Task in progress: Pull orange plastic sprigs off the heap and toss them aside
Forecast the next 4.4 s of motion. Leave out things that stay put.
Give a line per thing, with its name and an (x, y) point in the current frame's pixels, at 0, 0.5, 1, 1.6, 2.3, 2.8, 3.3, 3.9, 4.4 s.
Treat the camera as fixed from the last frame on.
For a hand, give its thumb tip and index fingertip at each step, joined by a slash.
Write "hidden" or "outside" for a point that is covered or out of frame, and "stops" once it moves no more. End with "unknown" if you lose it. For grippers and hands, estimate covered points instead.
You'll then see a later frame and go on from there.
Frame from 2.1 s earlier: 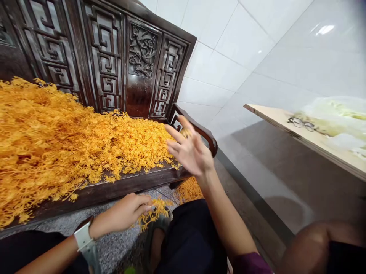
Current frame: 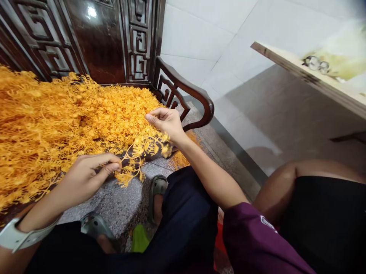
orange plastic branched sprig: (138, 156) (119, 163) (121, 161) (125, 154) (133, 152) (128, 154) (132, 157) (136, 159) (141, 165)
small orange plastic floret: (149, 120) (168, 179) hidden hidden hidden hidden hidden hidden hidden
small orange plastic floret: hidden hidden hidden hidden hidden (150, 109) (217, 98) outside hidden
left hand: (120, 165)/(120, 171) (114, 165)/(114, 168) (109, 158)/(109, 164) (116, 160)/(116, 167) (121, 168)/(124, 172) (110, 164)/(111, 168) unknown
right hand: (144, 111)/(147, 117) (176, 202)/(166, 208) (156, 108)/(153, 115) (134, 137)/(133, 139) (145, 120)/(152, 124) (148, 97)/(154, 104) (218, 110)/(196, 110) (155, 61)/(153, 62) (139, 130)/(139, 130)

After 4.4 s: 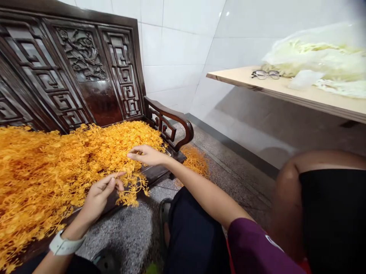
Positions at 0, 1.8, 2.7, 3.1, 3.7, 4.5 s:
orange plastic branched sprig: (132, 186) (107, 200) (124, 162) (119, 164) (124, 166) (88, 188)
small orange plastic floret: hidden hidden hidden hidden (138, 140) (61, 102)
left hand: (118, 178)/(124, 176) (98, 190)/(101, 198) (119, 154)/(121, 159) (118, 153)/(118, 155) (106, 156)/(106, 159) (67, 176)/(70, 178)

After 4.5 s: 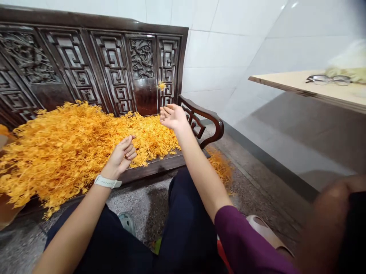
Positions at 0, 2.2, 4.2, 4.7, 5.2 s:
orange plastic branched sprig: (142, 148) hidden (163, 160) (132, 153) (146, 157)
small orange plastic floret: hidden hidden (179, 174) (178, 78) hidden
right hand: (164, 134)/(158, 136) (178, 114)/(175, 114) (180, 169)/(171, 171) (166, 111)/(161, 116) (165, 145)/(164, 143)

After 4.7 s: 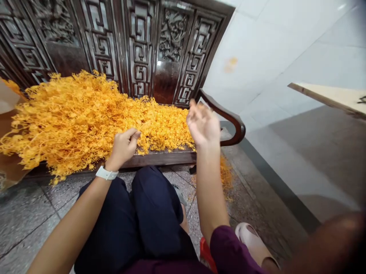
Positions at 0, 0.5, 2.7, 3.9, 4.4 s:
orange plastic branched sprig: (150, 141) (166, 148) (175, 159) (143, 141) (165, 152)
left hand: (139, 135)/(135, 144) (153, 141)/(153, 150) (154, 149)/(152, 155) (134, 138)/(130, 144) (161, 149)/(160, 155)
right hand: (201, 102)/(191, 106) (189, 140)/(188, 137) (191, 177)/(196, 173) unknown

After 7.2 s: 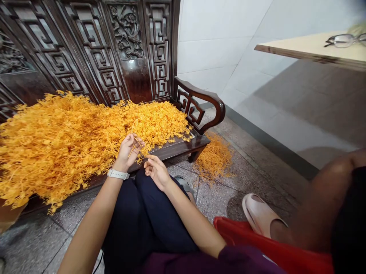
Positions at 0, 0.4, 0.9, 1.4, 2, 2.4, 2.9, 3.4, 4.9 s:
orange plastic branched sprig: (144, 152) (143, 152) (142, 157) (139, 162) (135, 163) (137, 159) (136, 144) (137, 141) (143, 138)
small orange plastic floret: hidden hidden hidden hidden hidden (145, 165) (164, 151) hidden hidden
left hand: (136, 133)/(136, 136) (131, 133)/(131, 136) (136, 135)/(136, 137) (130, 136)/(129, 138) (126, 137)/(122, 138) (126, 135)/(121, 135) (128, 124)/(124, 124) (127, 122)/(124, 122) (137, 118)/(136, 119)
right hand: (149, 159)/(147, 157) (152, 153)/(153, 150) (147, 154)/(145, 155) (140, 163)/(142, 166) (137, 164)/(142, 169) (142, 159)/(144, 164) (160, 149)/(157, 149) unknown

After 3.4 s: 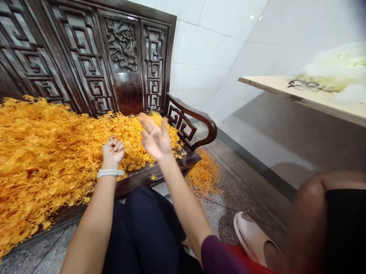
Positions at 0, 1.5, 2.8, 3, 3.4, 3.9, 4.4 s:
orange plastic branched sprig: (126, 162) (135, 160) (130, 165) (127, 166) (137, 166) (140, 166) (138, 169)
left hand: (115, 140)/(112, 140) (128, 137)/(127, 138) (118, 145)/(117, 145) (118, 146)/(115, 145) (127, 144)/(125, 144) (134, 141)/(133, 143) (131, 143)/(131, 144)

